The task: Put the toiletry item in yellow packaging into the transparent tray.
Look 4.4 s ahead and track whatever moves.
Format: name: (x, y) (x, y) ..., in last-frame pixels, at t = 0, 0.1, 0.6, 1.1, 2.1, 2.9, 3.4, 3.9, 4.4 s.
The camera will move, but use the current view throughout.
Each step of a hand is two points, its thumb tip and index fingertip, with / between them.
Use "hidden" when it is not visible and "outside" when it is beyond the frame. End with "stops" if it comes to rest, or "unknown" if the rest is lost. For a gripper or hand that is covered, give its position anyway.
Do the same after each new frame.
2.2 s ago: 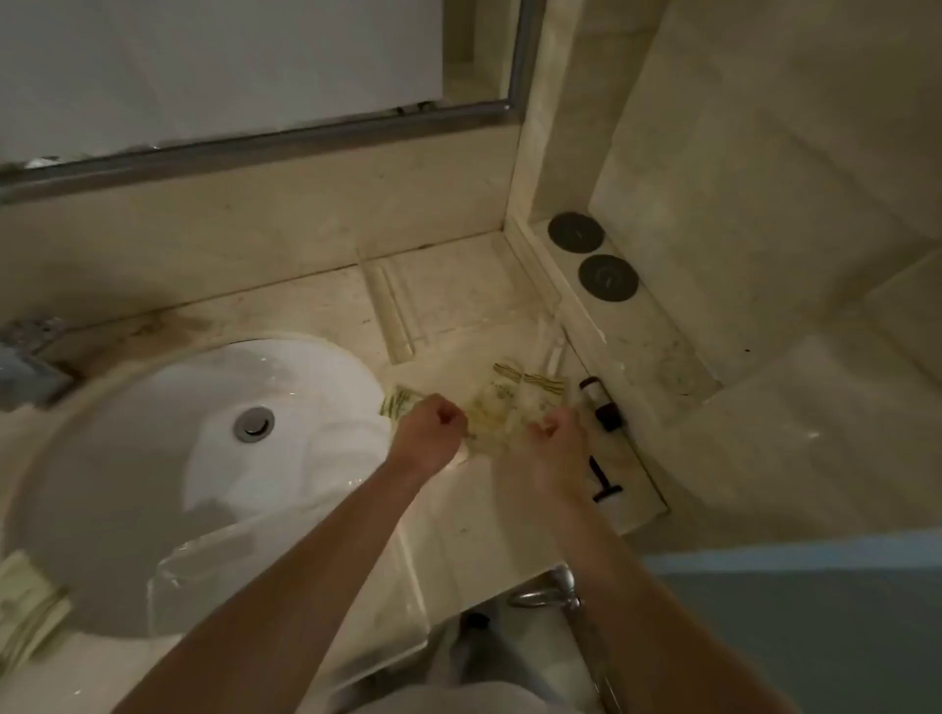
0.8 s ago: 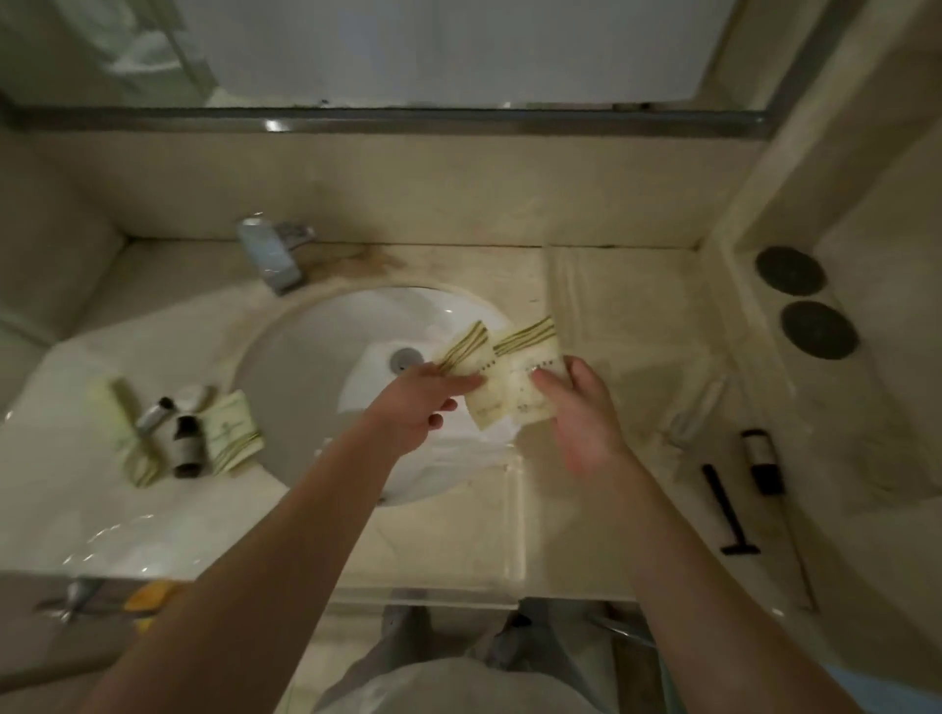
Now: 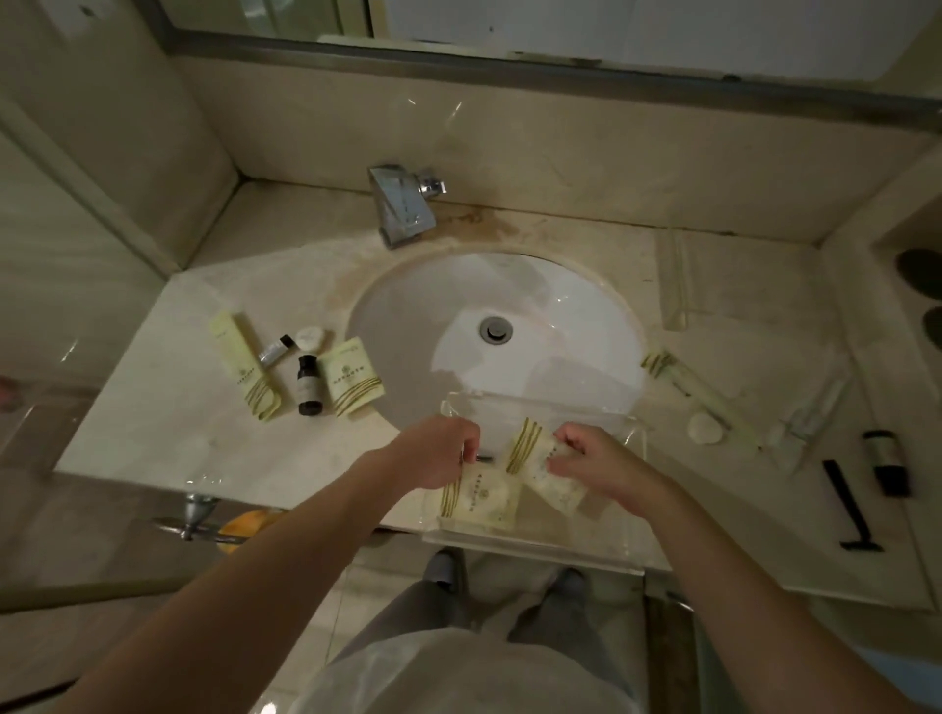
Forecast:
square yellow sachet: (548, 465) (559, 489) (559, 519) (554, 517) (554, 517) (554, 517) hidden hidden hidden
square yellow sachet: hidden hidden hidden hidden (342, 400) (479, 376) (485, 499) (476, 504) (474, 503)
square yellow sachet: (350, 377) (350, 377) (350, 377) (350, 377) (354, 370) (549, 393) (579, 490) (553, 514) (553, 519)
small dark bottle with white label: (309, 386) (309, 386) (309, 386) (309, 386) (298, 367) stops
left hand: (452, 460)/(468, 462) (450, 458)/(468, 463) (475, 488)/(486, 455) (366, 392)/(361, 387) (309, 388)/(319, 380) (457, 358)/(475, 357) (489, 453)/(502, 460) (481, 466)/(497, 464) (481, 474)/(505, 451)
right hand: (543, 464)/(549, 459) (549, 483)/(549, 470) (548, 512)/(557, 461) (414, 391)/(423, 390) (356, 382)/(354, 359) (555, 384)/(565, 370) (581, 485)/(578, 453) (557, 524)/(561, 480) (553, 520)/(565, 469)

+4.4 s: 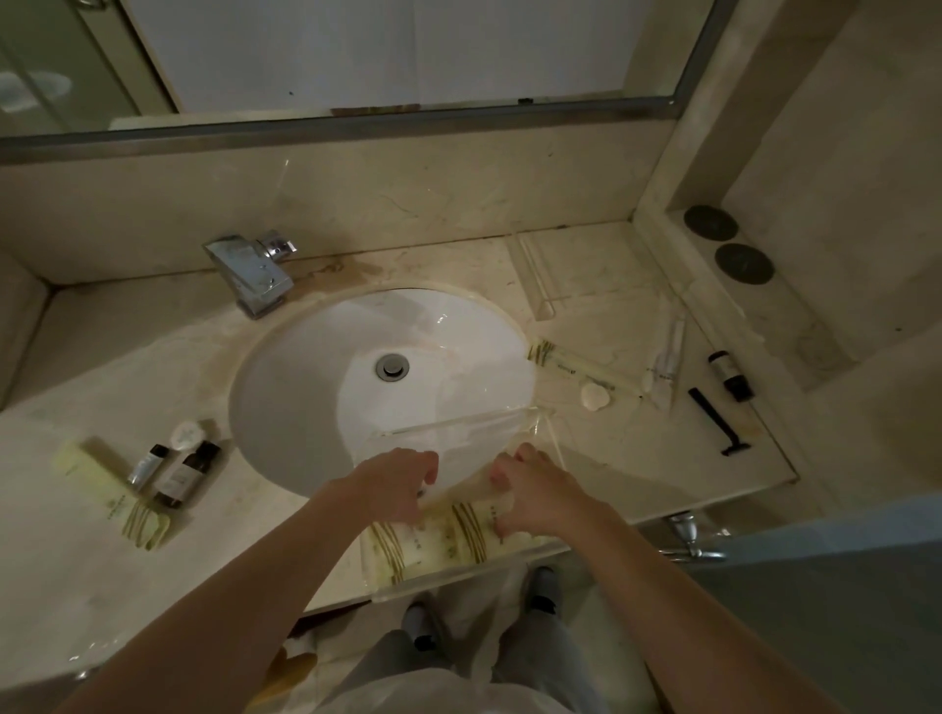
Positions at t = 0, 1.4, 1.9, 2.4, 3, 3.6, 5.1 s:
long yellow packet: hidden hidden hidden (428, 378) (369, 396) (391, 398) (438, 494)
long yellow packet: (586, 369) (561, 368) (502, 331) (439, 362) (487, 402) (477, 415) (467, 445)
left hand: (413, 512)/(431, 480) (364, 417)/(364, 410) (402, 394)/(405, 387) (427, 363)/(419, 373) (387, 390)/(368, 396) (395, 421)/(390, 398) (387, 445)/(387, 436)
right hand: (493, 528)/(491, 476) (562, 374)/(560, 359) (499, 338)/(500, 323) (431, 336)/(436, 324) (486, 341)/(470, 351) (479, 396)/(478, 391) (431, 451)/(442, 446)

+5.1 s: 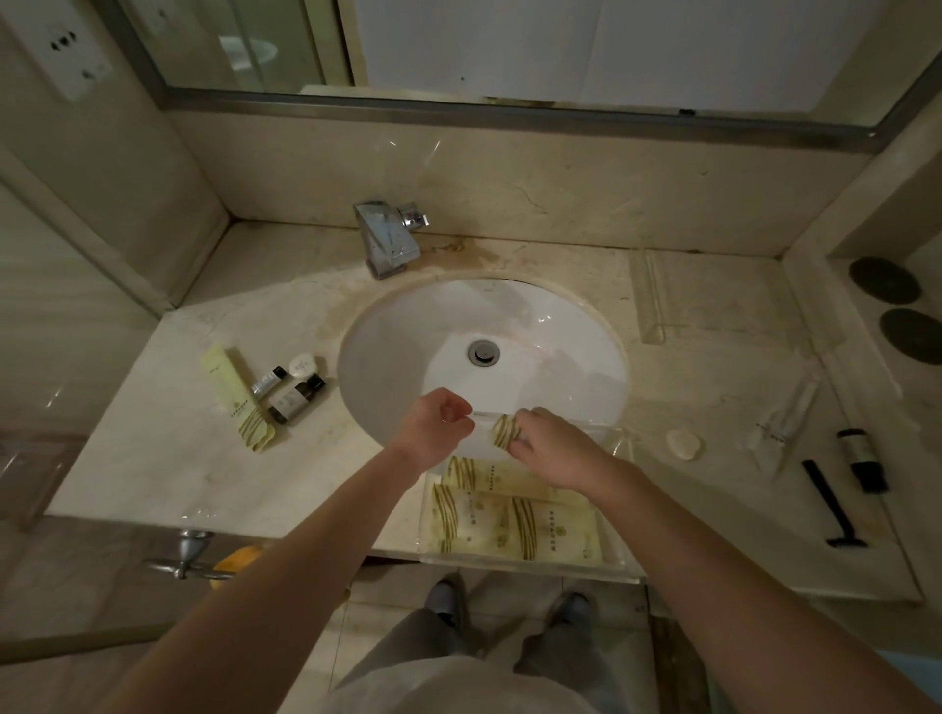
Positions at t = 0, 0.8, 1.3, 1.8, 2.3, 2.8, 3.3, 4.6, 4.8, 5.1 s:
long yellow packet: (542, 446) (509, 465) (481, 465) (481, 465) (481, 465) (481, 465) (481, 465) hidden hidden hidden
long yellow packet: hidden hidden hidden hidden hidden (253, 407) (372, 364) (523, 478) (514, 488) (514, 488)
long yellow packet: (238, 397) (238, 397) (238, 397) (238, 397) (231, 403) (247, 394) (374, 350) (607, 451) (576, 456) (552, 460)
left hand: (467, 423)/(471, 414) (446, 451)/(429, 423) (406, 412)/(392, 409) (238, 427)/(217, 424) (224, 434)/(233, 436) (249, 421)/(221, 420) (369, 371)/(369, 361) (521, 431)/(541, 416) (524, 435)/(522, 407) (506, 430)/(483, 398)
right hand: (507, 441)/(518, 439) (513, 465)/(515, 448) (451, 418)/(454, 412) (271, 421)/(267, 409) (234, 420)/(242, 396) (247, 400)/(260, 391) (338, 337)/(381, 347) (622, 445)/(632, 435) (592, 453)/(604, 432) (565, 465)/(558, 459)

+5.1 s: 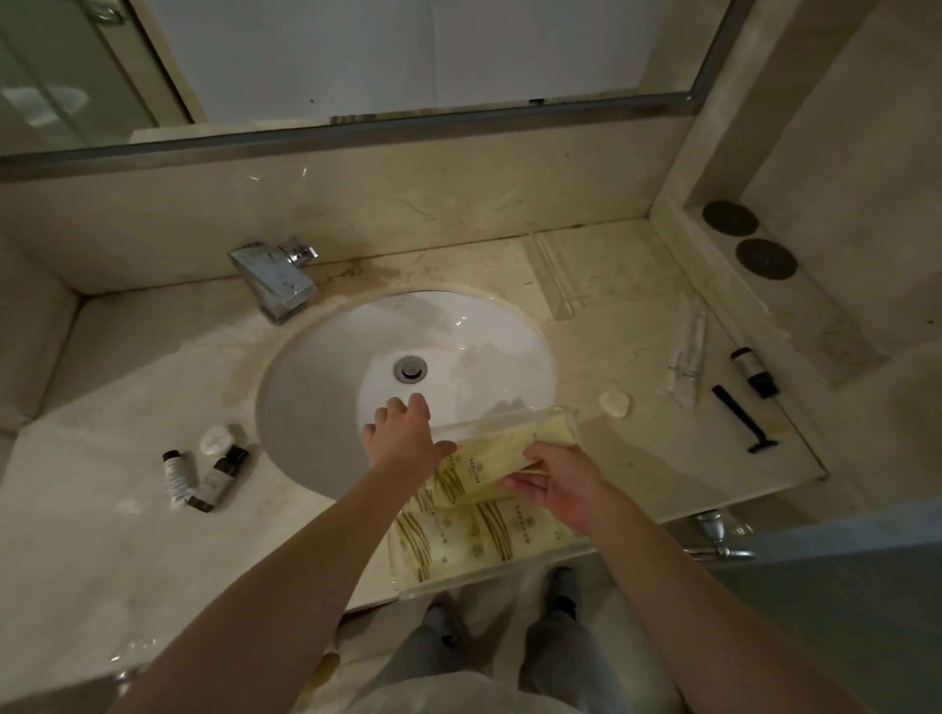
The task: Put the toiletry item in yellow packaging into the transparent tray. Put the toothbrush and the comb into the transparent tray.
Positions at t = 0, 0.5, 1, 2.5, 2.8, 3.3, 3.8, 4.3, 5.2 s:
long yellow packet: (505, 458) (489, 471) (481, 469) (477, 456) stops
toothbrush in clear wrapper: (693, 353) (693, 353) (693, 353) (719, 331) (715, 319) (595, 310) (484, 365) (442, 449) (464, 449)
comb in clear wrapper: (680, 352) (680, 352) (680, 352) (708, 324) (678, 305) (548, 300) (387, 336) (278, 392) (464, 416)
left hand: (453, 441)/(422, 416) (451, 444)/(421, 423) (449, 452)/(422, 422) (675, 369)/(679, 359) (666, 354)/(657, 340) (545, 348)/(549, 327) (423, 380)/(404, 353) (322, 403)/(311, 390) (425, 403)/(409, 401)
right hand: (518, 458)/(510, 454) (517, 454)/(529, 477) (502, 480)/(544, 448) (677, 360)/(681, 367) (695, 340)/(677, 350) (600, 360)/(587, 333) (515, 386)/(503, 361) (508, 454)/(483, 448) (520, 427)/(513, 424)

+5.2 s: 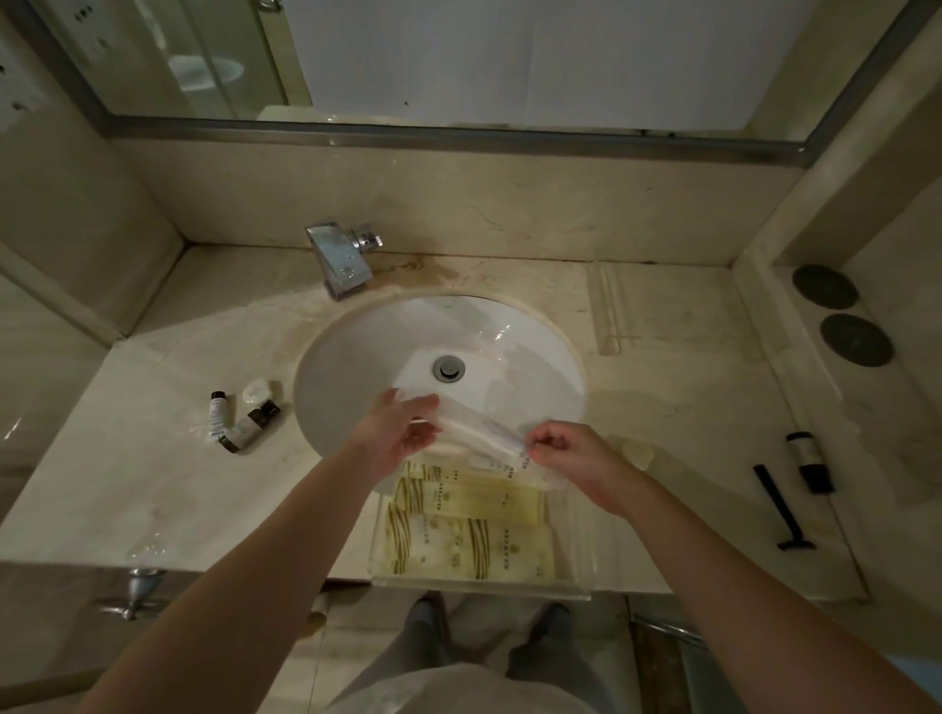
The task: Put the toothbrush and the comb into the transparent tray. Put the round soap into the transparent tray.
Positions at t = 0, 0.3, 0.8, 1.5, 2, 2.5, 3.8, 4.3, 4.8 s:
comb in clear wrapper: (471, 427) (466, 480) (467, 480) (466, 478) (465, 477) (464, 487) stops
round white soap: (258, 392) (258, 392) (258, 392) (258, 392) (258, 392) (258, 392) hidden (458, 401) (491, 436)
round white soap: (637, 453) (637, 453) (637, 453) (637, 453) (637, 453) (637, 453) (576, 404) (506, 409) (529, 441)
left hand: (441, 405)/(428, 400) (416, 466)/(414, 453) (408, 437)/(404, 429) (424, 457)/(417, 443) (428, 446)/(417, 439) (342, 404)/(335, 377) (326, 383)/(327, 358) (463, 426)/(472, 388) (488, 460)/(501, 424)
right hand: (527, 452)/(521, 448) (521, 493)/(520, 489) (530, 474)/(527, 448) (519, 487)/(523, 469) (514, 476)/(520, 463) (560, 440)/(567, 426) (572, 405)/(569, 389) (513, 406)/(508, 392) (535, 437)/(529, 418)

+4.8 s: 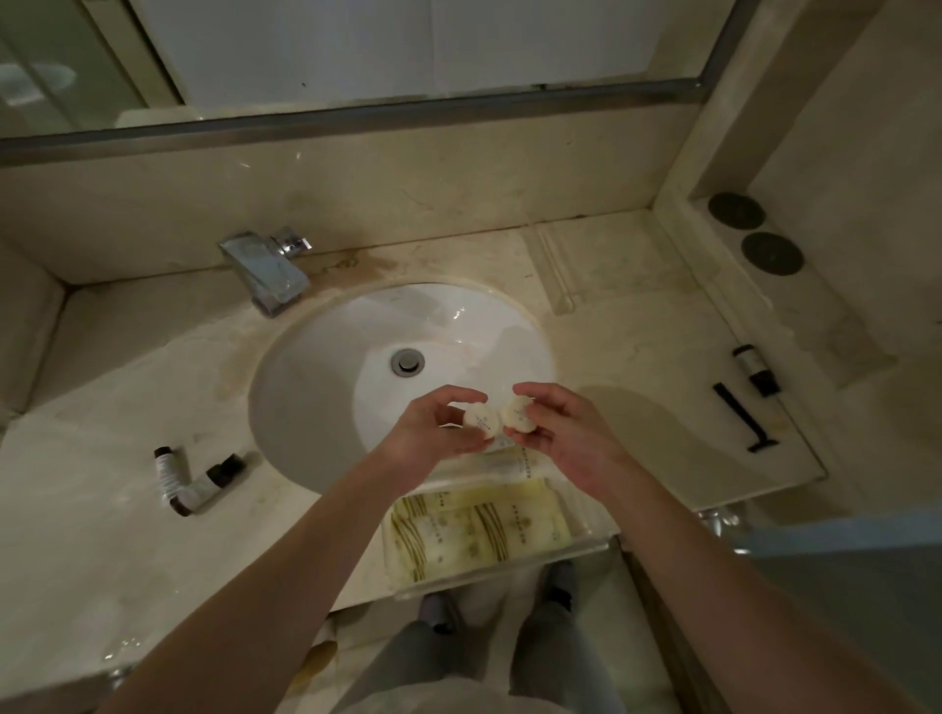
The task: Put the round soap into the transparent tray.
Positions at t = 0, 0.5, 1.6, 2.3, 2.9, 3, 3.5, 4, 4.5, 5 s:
round white soap: (481, 420) (529, 476) (570, 524) (570, 524) (570, 524) (570, 524) (570, 524) (570, 524) (570, 524) hidden
round white soap: (518, 415) (573, 444) (598, 493) (567, 492) (565, 490) (564, 490) (568, 487) hidden hidden hidden
left hand: (484, 443)/(488, 405) (527, 497)/(541, 458) (539, 530)/(547, 496) (572, 524)/(559, 505) (578, 514)/(570, 504) (578, 514)/(567, 503) (589, 510)/(575, 513) (581, 505)/(574, 499) (589, 466)/(587, 458) (636, 439)/(624, 426)
right hand: (523, 409)/(513, 392) (576, 434)/(560, 420) (583, 512)/(569, 472) (562, 496)/(544, 461) (564, 498)/(553, 469) (564, 495)/(555, 470) (571, 491)/(558, 470) (574, 482)/(562, 471) (597, 449)/(587, 442) (692, 426)/(694, 403)

